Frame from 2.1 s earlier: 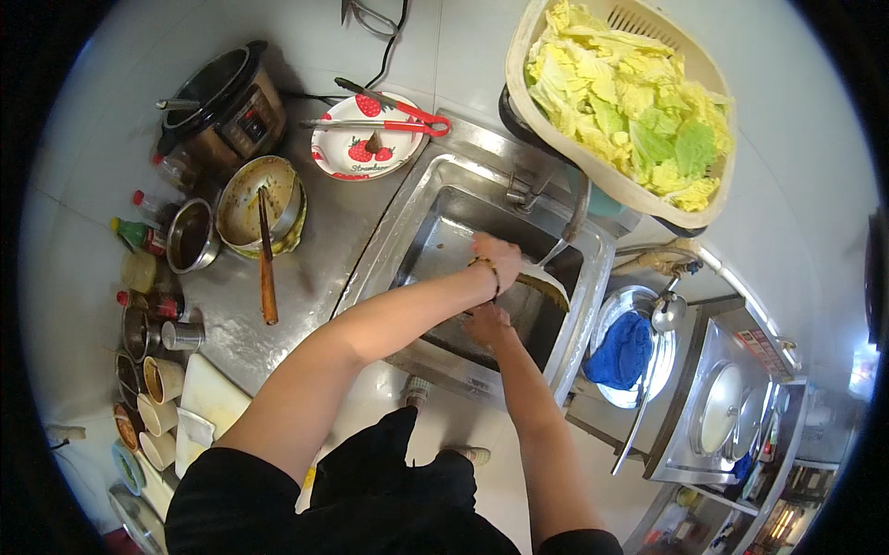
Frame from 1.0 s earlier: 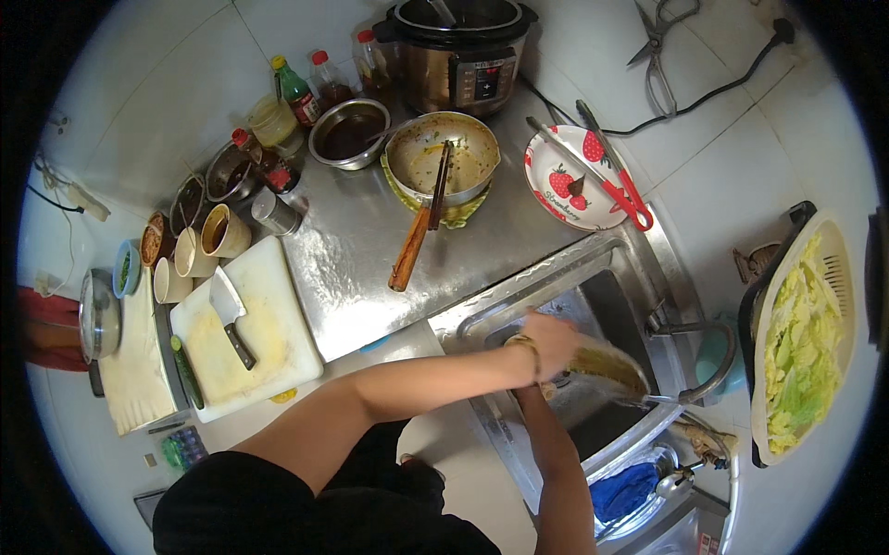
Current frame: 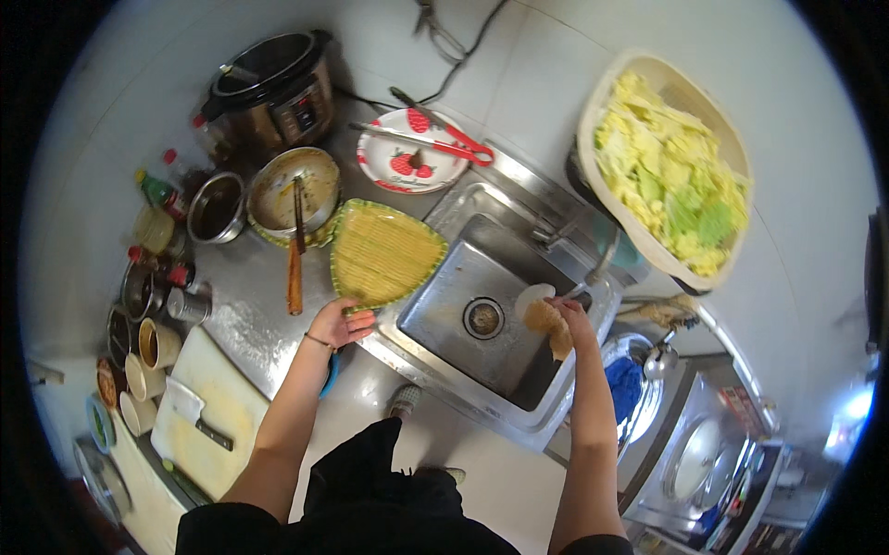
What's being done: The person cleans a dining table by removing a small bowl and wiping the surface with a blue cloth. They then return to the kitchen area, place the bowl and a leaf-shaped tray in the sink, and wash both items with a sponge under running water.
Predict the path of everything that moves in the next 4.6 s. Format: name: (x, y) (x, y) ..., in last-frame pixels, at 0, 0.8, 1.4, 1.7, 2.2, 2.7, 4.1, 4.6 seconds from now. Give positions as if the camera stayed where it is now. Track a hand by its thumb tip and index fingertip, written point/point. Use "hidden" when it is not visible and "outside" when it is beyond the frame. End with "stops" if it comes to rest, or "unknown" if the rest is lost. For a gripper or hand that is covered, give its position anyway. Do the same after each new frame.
small white bowl: (535, 302) (531, 300) (523, 294) (531, 294) (519, 297) (522, 290) (522, 284) (509, 296)
tan dish sponge: (550, 327) (519, 327) (553, 331) (529, 338) (529, 319) hidden (526, 310) (546, 324)
left hand: (353, 299)/(361, 305) (514, 302)/(513, 297) (511, 288)/(516, 286) (515, 289)/(521, 286) (507, 291)/(511, 291) (510, 285)/(511, 286) (510, 278)/(507, 259) (504, 279)/(506, 268)
right hand: (552, 302)/(545, 302) (525, 322)/(530, 328) (573, 315)/(569, 315) (531, 316)/(538, 304) (526, 328)/(528, 320) (524, 318)/(528, 312) (530, 320)/(531, 313) (534, 319)/(528, 309)

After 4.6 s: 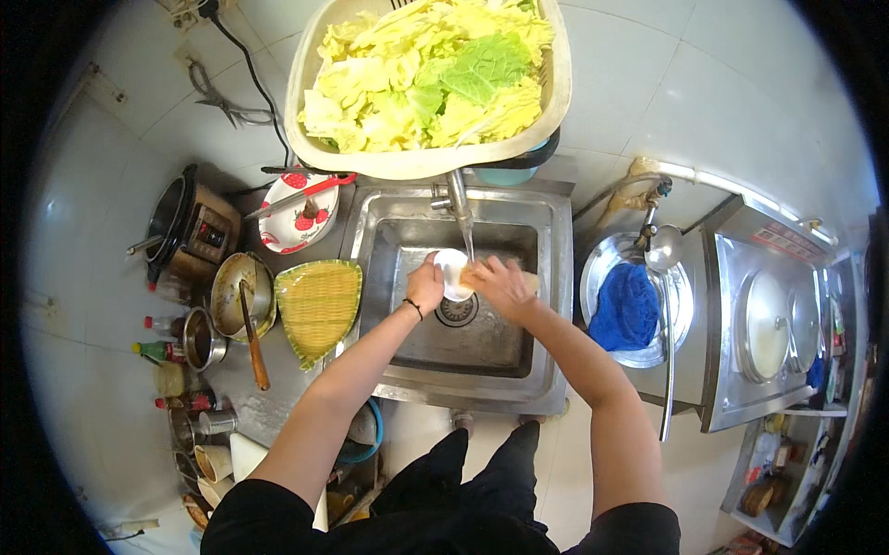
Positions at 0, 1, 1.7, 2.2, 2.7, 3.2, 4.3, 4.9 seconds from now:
small white bowl: (451, 275) (446, 273) (459, 274) (459, 283) (466, 286) (441, 272) (458, 273) (486, 269)
tan dish sponge: (497, 282) (471, 273) (489, 264) (470, 276) (478, 265) (438, 251) (456, 254) (520, 305)
left hand: (436, 263)/(436, 252) (426, 261)/(426, 257) (441, 266)/(450, 262) (445, 252)/(470, 250) (462, 275)/(470, 267) (447, 268)/(451, 259) (446, 257)/(460, 249) (464, 262)/(476, 255)
right hand: (482, 284)/(471, 277) (470, 268)/(473, 267) (493, 244)/(486, 241) (479, 252)/(472, 256) (485, 248)/(488, 248) (452, 253)/(455, 241) (467, 264)/(467, 248) (536, 284)/(539, 284)

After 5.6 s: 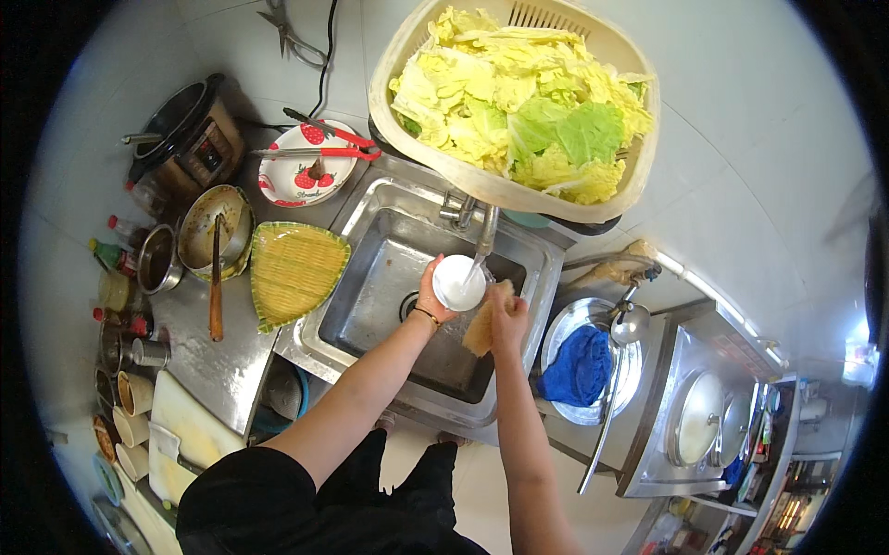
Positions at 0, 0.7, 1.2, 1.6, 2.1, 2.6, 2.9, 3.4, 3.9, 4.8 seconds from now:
small white bowl: (458, 282) (464, 289) (472, 282) (444, 278) (440, 287) (463, 283) (467, 288) (447, 283) (446, 267) (452, 281)
tan dish sponge: (485, 321) (456, 326) (471, 325) (453, 314) (453, 320) (464, 318) (467, 324) (454, 321) (478, 296) (506, 232)
left hand: (440, 256)/(475, 261) (459, 285)/(464, 282) (463, 308)/(474, 304) (439, 213)/(441, 209) (454, 197)/(450, 190) (447, 269)/(450, 260) (459, 282)/(460, 279) (440, 287)/(442, 282) (442, 275)/(449, 273) (440, 284)/(449, 278)
right hand: (495, 290)/(502, 297) (465, 298)/(479, 297) (478, 300)/(493, 296) (464, 283)/(479, 285) (459, 293)/(469, 295) (479, 292)/(488, 294) (482, 297)/(493, 300) (475, 293)/(462, 290) (502, 274)/(494, 280) (446, 304)/(461, 261)

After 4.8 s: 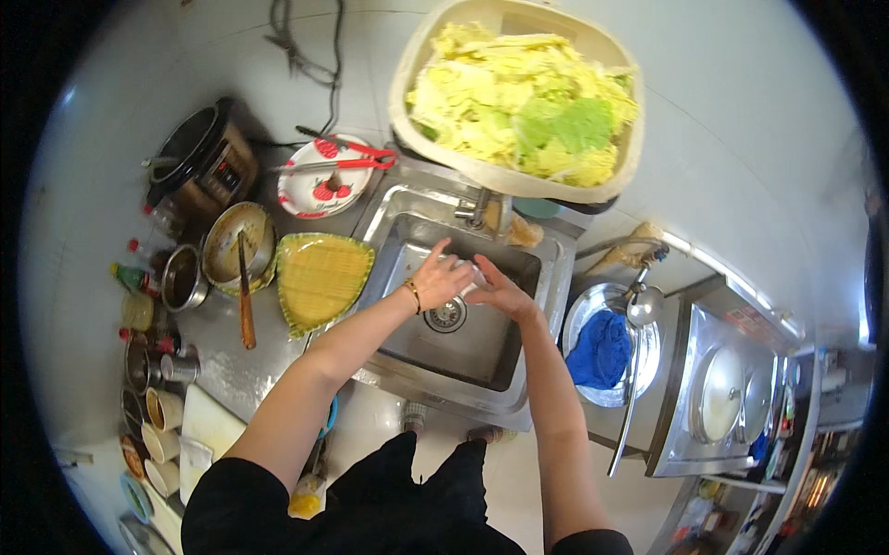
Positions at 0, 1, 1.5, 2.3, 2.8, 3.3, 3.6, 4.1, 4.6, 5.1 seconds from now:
yellow-green leaf-shaped tray: (322, 279) (321, 272) (381, 284) (430, 273) (570, 327) (697, 474) (720, 495) (723, 540) (732, 545) (735, 537)
small white bowl: (471, 277) (461, 261) (457, 273) (463, 304) (616, 387) (724, 493) (738, 512) (732, 547) outside outside
left hand: (460, 281)/(468, 274) (302, 313)/(306, 315) (356, 322)/(358, 313) (376, 310)/(382, 281) (501, 371)/(523, 345) (674, 485)/(680, 477) (703, 502)/(705, 497) (715, 539)/(713, 538) (725, 547)/(724, 545) (729, 540)/(728, 537)
right hand: (468, 299)/(478, 258) (453, 289)/(471, 240) (447, 304)/(474, 249) (456, 336)/(479, 273) (592, 410)/(623, 378) (707, 498)/(739, 487) (749, 510)/(742, 507) (734, 552)/(731, 549) outside outside

